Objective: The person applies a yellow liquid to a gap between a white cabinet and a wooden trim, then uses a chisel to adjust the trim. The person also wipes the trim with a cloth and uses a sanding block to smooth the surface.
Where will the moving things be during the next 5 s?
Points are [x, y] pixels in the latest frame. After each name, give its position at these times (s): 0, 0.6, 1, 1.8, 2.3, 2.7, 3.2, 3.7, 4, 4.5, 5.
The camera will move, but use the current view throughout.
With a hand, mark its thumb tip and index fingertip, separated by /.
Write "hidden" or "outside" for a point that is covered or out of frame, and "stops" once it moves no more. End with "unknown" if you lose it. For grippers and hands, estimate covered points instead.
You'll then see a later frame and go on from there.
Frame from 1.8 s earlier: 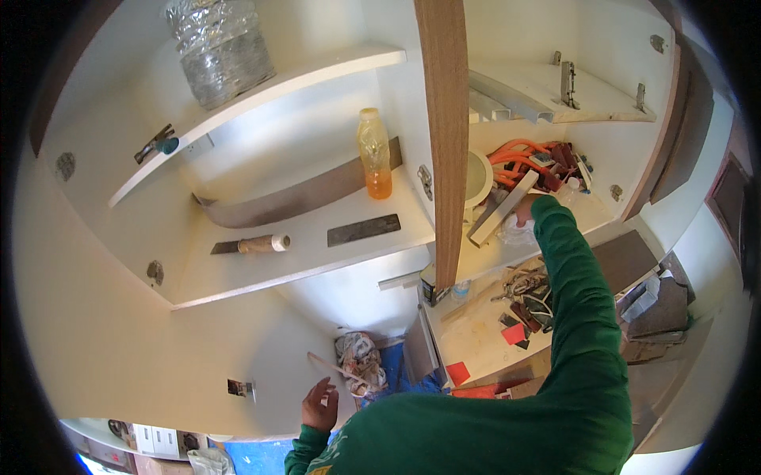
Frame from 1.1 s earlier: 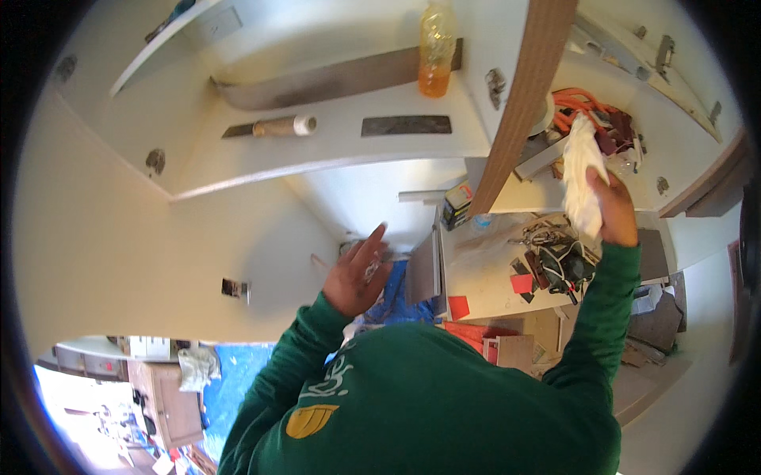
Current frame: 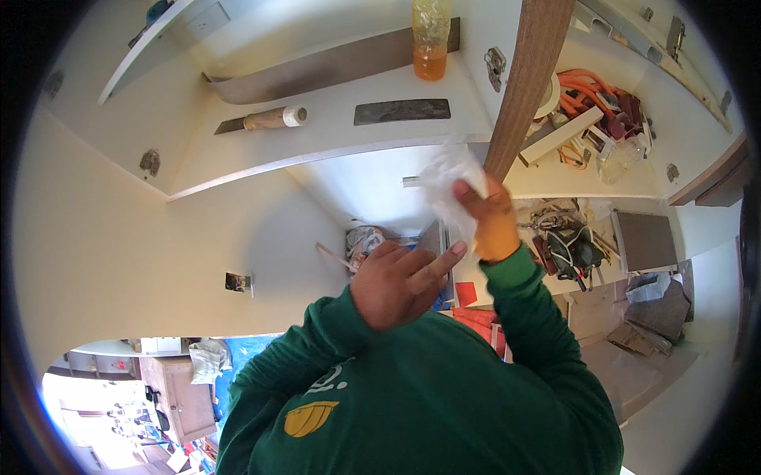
white cloth: [452, 190] [423, 234] [469, 236] [577, 153] [581, 162] stops
left hand: [430, 285]/[446, 248] [429, 288]/[431, 267] [404, 301]/[399, 294] [324, 345]/[321, 344] [316, 356]/[315, 357] [315, 358]/[314, 359] [315, 358]/[315, 359] [316, 357]/[317, 357] [319, 362]/[318, 358] [328, 361]/[326, 359] [329, 361]/[328, 363]
right hand: [452, 189]/[445, 179] [422, 226]/[424, 211] [469, 223]/[464, 216] [554, 164]/[561, 161] [471, 207]/[467, 203] [472, 204]/[465, 203] [472, 207]/[468, 205] [468, 206]/[465, 211] [488, 227]/[488, 227] [489, 166]/[522, 144] [489, 134]/[534, 123]

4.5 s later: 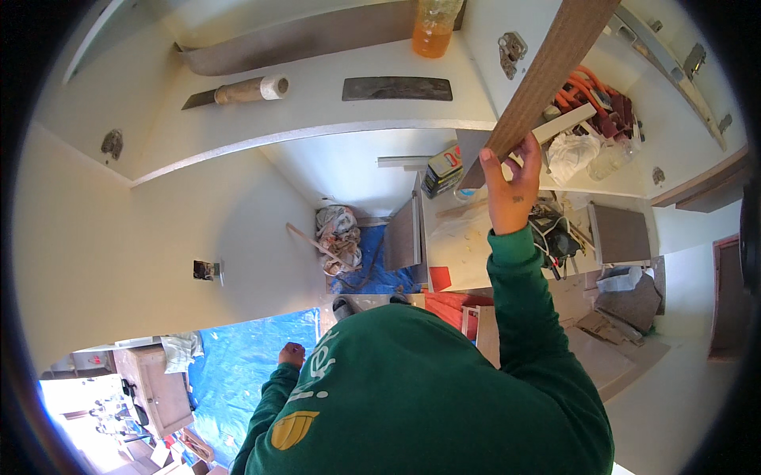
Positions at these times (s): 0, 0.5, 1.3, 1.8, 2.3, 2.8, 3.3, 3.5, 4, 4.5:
wooden-handled chisel: [234, 93] [234, 93] [234, 93] [234, 93] [232, 92] [237, 131] [375, 245] [379, 279] [395, 213] [395, 173]
left hand: [301, 349]/[299, 347] [302, 349]/[302, 351] [282, 327]/[279, 328] [279, 320]/[276, 318] [282, 301]/[285, 306] [209, 272]/[210, 278] unknown
right hand: [483, 153]/[519, 133] [487, 120]/[534, 113] [499, 120]/[541, 120] [424, 123]/[427, 113] [238, 102]/[246, 86] [243, 118]/[248, 145] [370, 249]/[358, 246] [362, 262]/[367, 254] [399, 199]/[385, 183] [455, 157]/[426, 154]

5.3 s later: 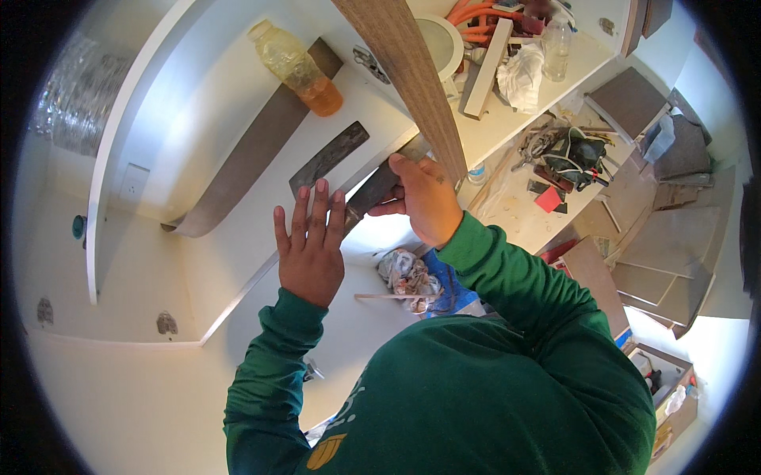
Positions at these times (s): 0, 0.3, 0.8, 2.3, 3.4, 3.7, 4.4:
right hand: [396, 155]/[376, 165] [398, 148]/[378, 160] [398, 145]/[377, 159] [399, 146]/[384, 167] [392, 152]/[378, 172] [393, 157]/[382, 179] [390, 155]/[386, 181]

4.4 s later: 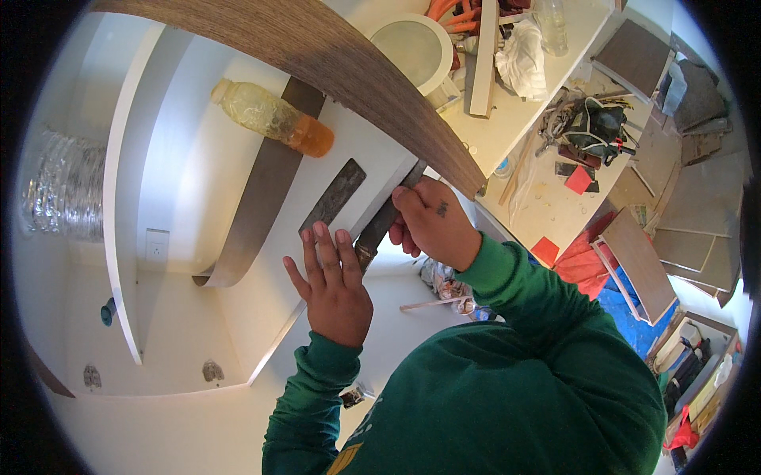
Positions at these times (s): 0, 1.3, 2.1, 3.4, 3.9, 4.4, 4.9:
right hand: [396, 189]/[398, 216] [401, 189]/[394, 217] [400, 182]/[397, 215] [404, 181]/[393, 209] [403, 175]/[393, 205] [401, 170]/[395, 200] [400, 176]/[391, 206]

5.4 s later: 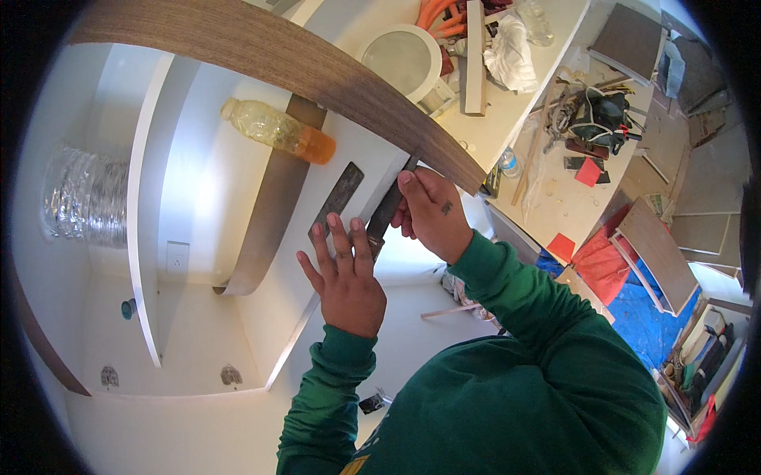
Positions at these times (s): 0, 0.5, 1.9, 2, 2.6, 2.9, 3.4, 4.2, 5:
wooden-handled chisel: [376, 229] [378, 224] [383, 263] [383, 285] [324, 324] [343, 315] [396, 254] [387, 243] [386, 235]
left hand: [354, 275]/[352, 219] [358, 267]/[355, 219] [358, 310]/[352, 259] [362, 330]/[357, 284] [354, 360]/[309, 324] [362, 342]/[321, 315] [395, 289]/[375, 272] [389, 284]/[367, 268] [388, 279]/[366, 264]
right hand: [403, 171]/[396, 198] [402, 166]/[399, 195] [423, 190]/[402, 208] [437, 187]/[406, 194] [422, 179]/[393, 164] [420, 224]/[404, 223] [418, 205]/[427, 236] [404, 183]/[411, 215] [404, 172]/[416, 210]

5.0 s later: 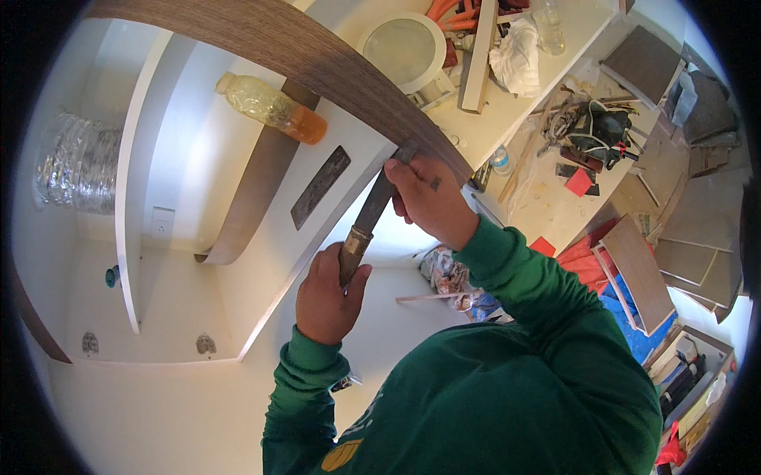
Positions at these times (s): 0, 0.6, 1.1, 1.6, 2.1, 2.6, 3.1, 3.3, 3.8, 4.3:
wooden-handled chisel: [365, 222] [366, 223] [363, 221] [363, 218] [363, 214] [361, 216] [355, 219] [350, 224] [348, 215] [350, 212]
left hand: [363, 265]/[343, 248] [362, 270]/[342, 253] [358, 265]/[338, 250] [357, 262]/[337, 248] [354, 259]/[337, 247] [354, 260]/[336, 246] [351, 262]/[334, 252] [344, 267]/[329, 255] [340, 261]/[325, 253] [345, 256]/[332, 250]
right hand: [389, 162]/[398, 201] [391, 162]/[400, 194] [392, 159]/[398, 195] [392, 151]/[397, 192] [392, 151]/[398, 194] [394, 148]/[395, 193] [385, 160]/[386, 196] [377, 170]/[381, 205] [372, 161]/[378, 197] [372, 153]/[378, 185]

